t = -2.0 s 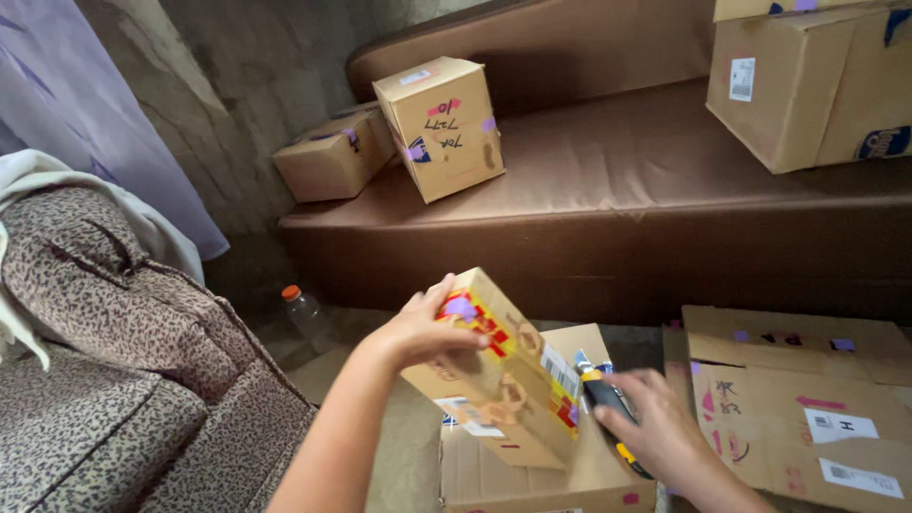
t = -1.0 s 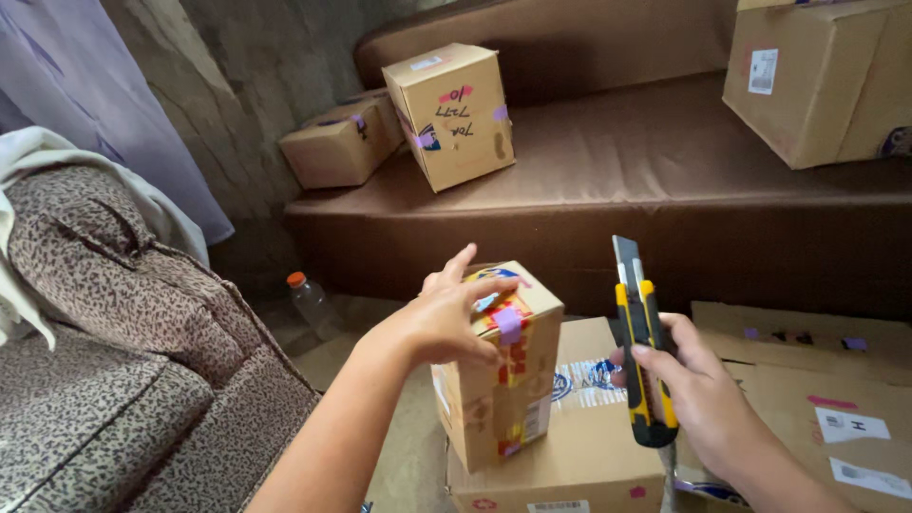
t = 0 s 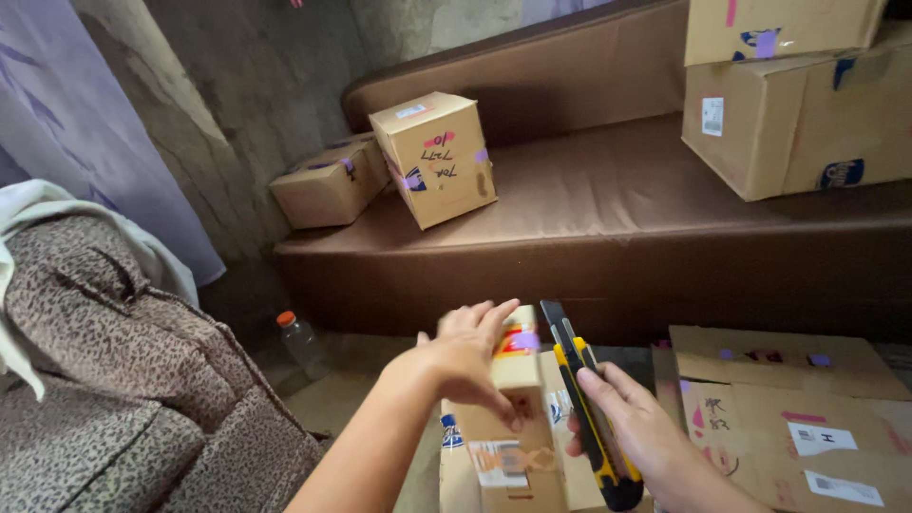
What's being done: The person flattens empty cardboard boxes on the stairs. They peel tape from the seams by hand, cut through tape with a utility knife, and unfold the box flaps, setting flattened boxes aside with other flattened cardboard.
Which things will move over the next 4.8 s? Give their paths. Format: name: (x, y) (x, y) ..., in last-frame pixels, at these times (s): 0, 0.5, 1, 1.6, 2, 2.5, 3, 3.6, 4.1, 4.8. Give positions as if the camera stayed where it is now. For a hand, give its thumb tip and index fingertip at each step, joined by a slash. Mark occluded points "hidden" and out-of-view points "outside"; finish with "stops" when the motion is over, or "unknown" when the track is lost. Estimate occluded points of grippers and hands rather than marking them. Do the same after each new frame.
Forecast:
small cardboard box with red and yellow DHL tape: (510, 413) (486, 326) (498, 363) (485, 371) (493, 371) (494, 372) (498, 367) (499, 361) (504, 359) (508, 357)
yellow and black utility knife: (590, 410) (597, 385) (594, 374) (568, 367) (550, 355) (543, 354) (547, 355) (550, 354) (551, 351) (562, 352)
left hand: (522, 436)/(516, 303) (501, 395)/(475, 252) (529, 434)/(472, 303) (519, 440)/(455, 310) (527, 438)/(466, 305) (527, 438)/(467, 304) (530, 433)/(470, 302) (528, 427)/(473, 300) (533, 424)/(474, 296) (540, 419)/(477, 296)
right hand: (585, 369)/(575, 392) (576, 345)/(578, 376) (558, 344)/(588, 376) (548, 367)/(545, 318) (554, 369)/(530, 310) (556, 368)/(527, 313) (559, 372)/(531, 317) (591, 377)/(534, 316) (597, 372)/(542, 316) (604, 382)/(548, 314)

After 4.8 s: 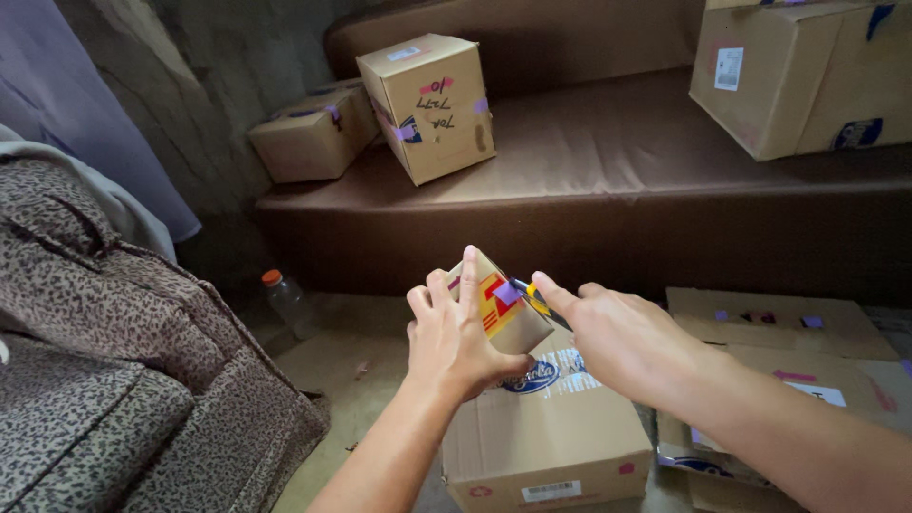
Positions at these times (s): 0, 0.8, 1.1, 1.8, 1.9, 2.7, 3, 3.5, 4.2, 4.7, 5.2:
small cardboard box with red and yellow DHL tape: (496, 311) (480, 308) (487, 311) (491, 317) (491, 317) (475, 314) (506, 331) (471, 356) (450, 381) (483, 382) (482, 379)
yellow and black utility knife: (550, 306) (559, 326) (570, 310) (544, 310) (544, 312) (563, 337) (620, 321) (627, 374) (603, 421) (611, 396) (582, 354)
left hand: (525, 372)/(465, 249) (517, 360)/(449, 245) (520, 373)/(455, 251) (522, 381)/(462, 254) (522, 380)/(462, 255) (500, 374)/(452, 247) (480, 357)/(440, 228) (411, 340)/(398, 297) (461, 388)/(435, 327) (547, 427)/(530, 348) (515, 430)/(434, 392)
right hand: (591, 335)/(537, 268) (600, 353)/(542, 281) (586, 345)/(565, 270) (567, 336)/(535, 272) (567, 337)/(535, 273) (576, 364)/(555, 295) (617, 342)/(636, 260) (605, 359)/(612, 335) (598, 387)/(585, 369) (604, 380)/(601, 365) (579, 335)/(564, 323)

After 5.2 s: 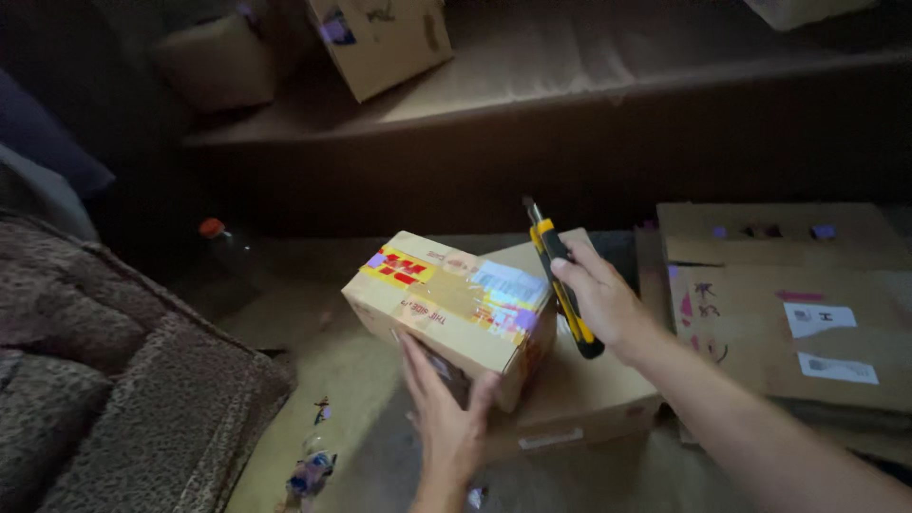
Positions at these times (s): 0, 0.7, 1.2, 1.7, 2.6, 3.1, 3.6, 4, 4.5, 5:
small cardboard box with red and yellow DHL tape: (452, 316) (486, 312) (468, 293) (463, 290) (454, 286) stops
yellow and black utility knife: (561, 281) (590, 330) (570, 263) (551, 265) (538, 264) (565, 279) (539, 264) (522, 258) (530, 268) (571, 305)
left hand: (489, 369)/(400, 334) (483, 242)/(460, 216) (447, 221)/(435, 212) (439, 219)/(427, 210) (424, 216)/(416, 210) (430, 212)/(424, 208) (419, 220)/(417, 214) stops
right hand: (557, 259)/(541, 247) (571, 277)/(550, 279) (576, 275)/(561, 237) (565, 272)/(549, 244) (549, 273)/(543, 239) (585, 289)/(574, 266) (538, 274)/(534, 241) (540, 266)/(523, 238) (553, 285)/(547, 254) (571, 304)/(555, 273)

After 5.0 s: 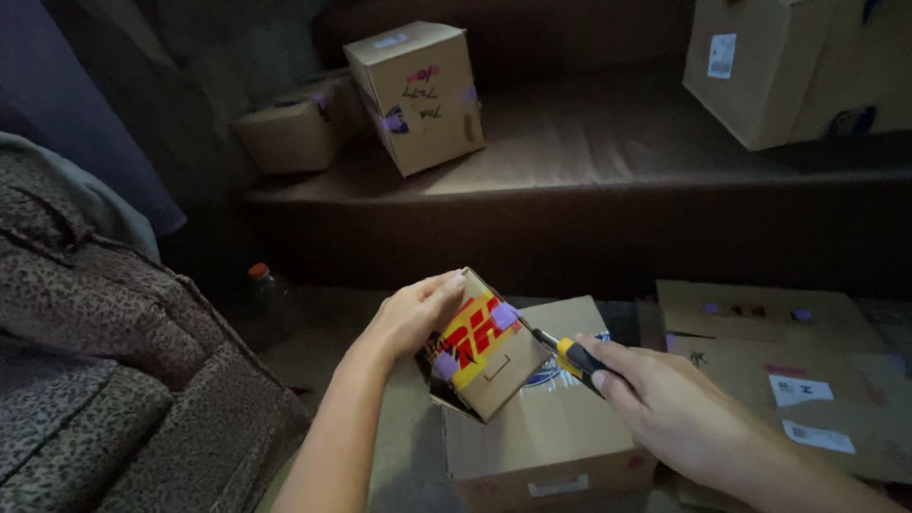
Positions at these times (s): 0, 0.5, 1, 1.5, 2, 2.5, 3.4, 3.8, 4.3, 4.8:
small cardboard box with red and yellow DHL tape: (480, 345) (458, 356) (444, 347) (444, 342) (441, 351) (439, 348) (446, 345) (445, 344) (497, 398) (503, 376)
yellow and black utility knife: (589, 368) (639, 389) (593, 367) (604, 388) stops
left hand: (458, 282)/(455, 278) (453, 297)/(455, 282) (426, 285)/(430, 275) (436, 287)/(440, 278) (453, 304)/(428, 288) (461, 301)/(432, 284) (463, 296)/(431, 283) (452, 301)/(426, 288) (480, 319)/(491, 300) (453, 319)/(439, 288)
right hand: (587, 367)/(572, 341) (611, 361)/(613, 376) (571, 366)/(582, 339) (444, 368)/(470, 302) (446, 375)/(459, 310) (459, 360)/(459, 310) (467, 332)/(477, 332) (469, 337)/(476, 335) (491, 385)/(505, 318) (508, 353)/(520, 345)

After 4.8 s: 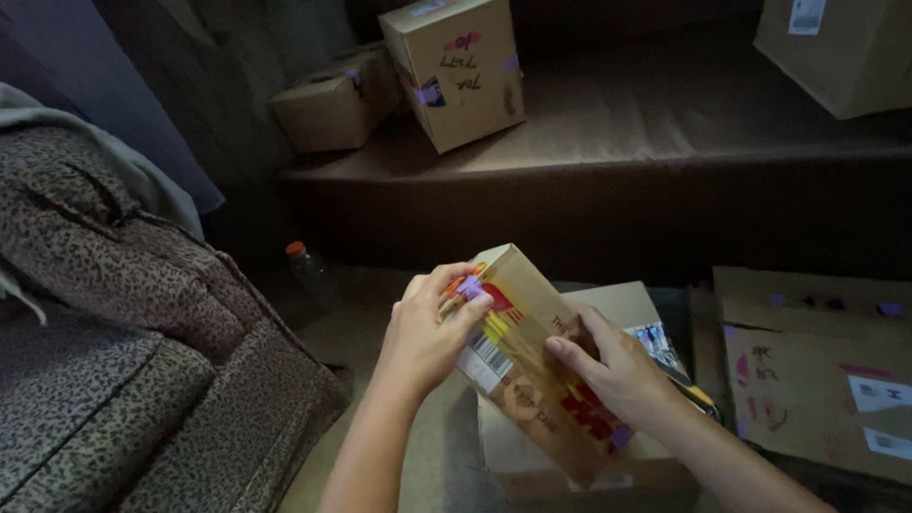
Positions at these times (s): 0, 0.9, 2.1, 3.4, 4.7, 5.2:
small cardboard box with red and yellow DHL tape: (542, 362) (542, 346) (546, 350) stops
yellow and black utility knife: (684, 388) (635, 361) (708, 398) (667, 361) (581, 293) (568, 292)
left hand: (489, 301)/(475, 268) (491, 264)/(488, 247) (515, 296)/(496, 250) (530, 279)/(506, 249) (524, 264)/(509, 244) (519, 257)/(505, 242)
right hand: (546, 338)/(558, 330) (648, 392)/(656, 359) (573, 339)/(587, 286) (657, 295)/(635, 331) (585, 318)/(561, 243) (586, 325)/(555, 246)

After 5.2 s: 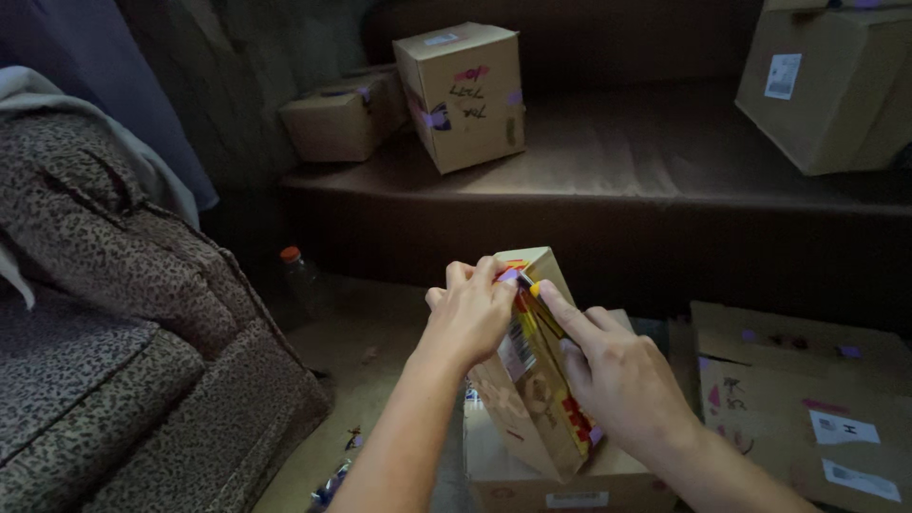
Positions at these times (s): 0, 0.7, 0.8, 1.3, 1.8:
yellow and black utility knife: (554, 315) (565, 316) (559, 317) (554, 326) (564, 338)
left hand: (510, 280)/(497, 265) (509, 289)/(509, 283) (508, 296)/(509, 291) (511, 279)/(493, 269) (508, 277)/(492, 264)
right hand: (569, 348)/(544, 272) (574, 345)/(555, 272) (567, 345)/(549, 275) (576, 370)/(549, 294) (589, 386)/(545, 295)

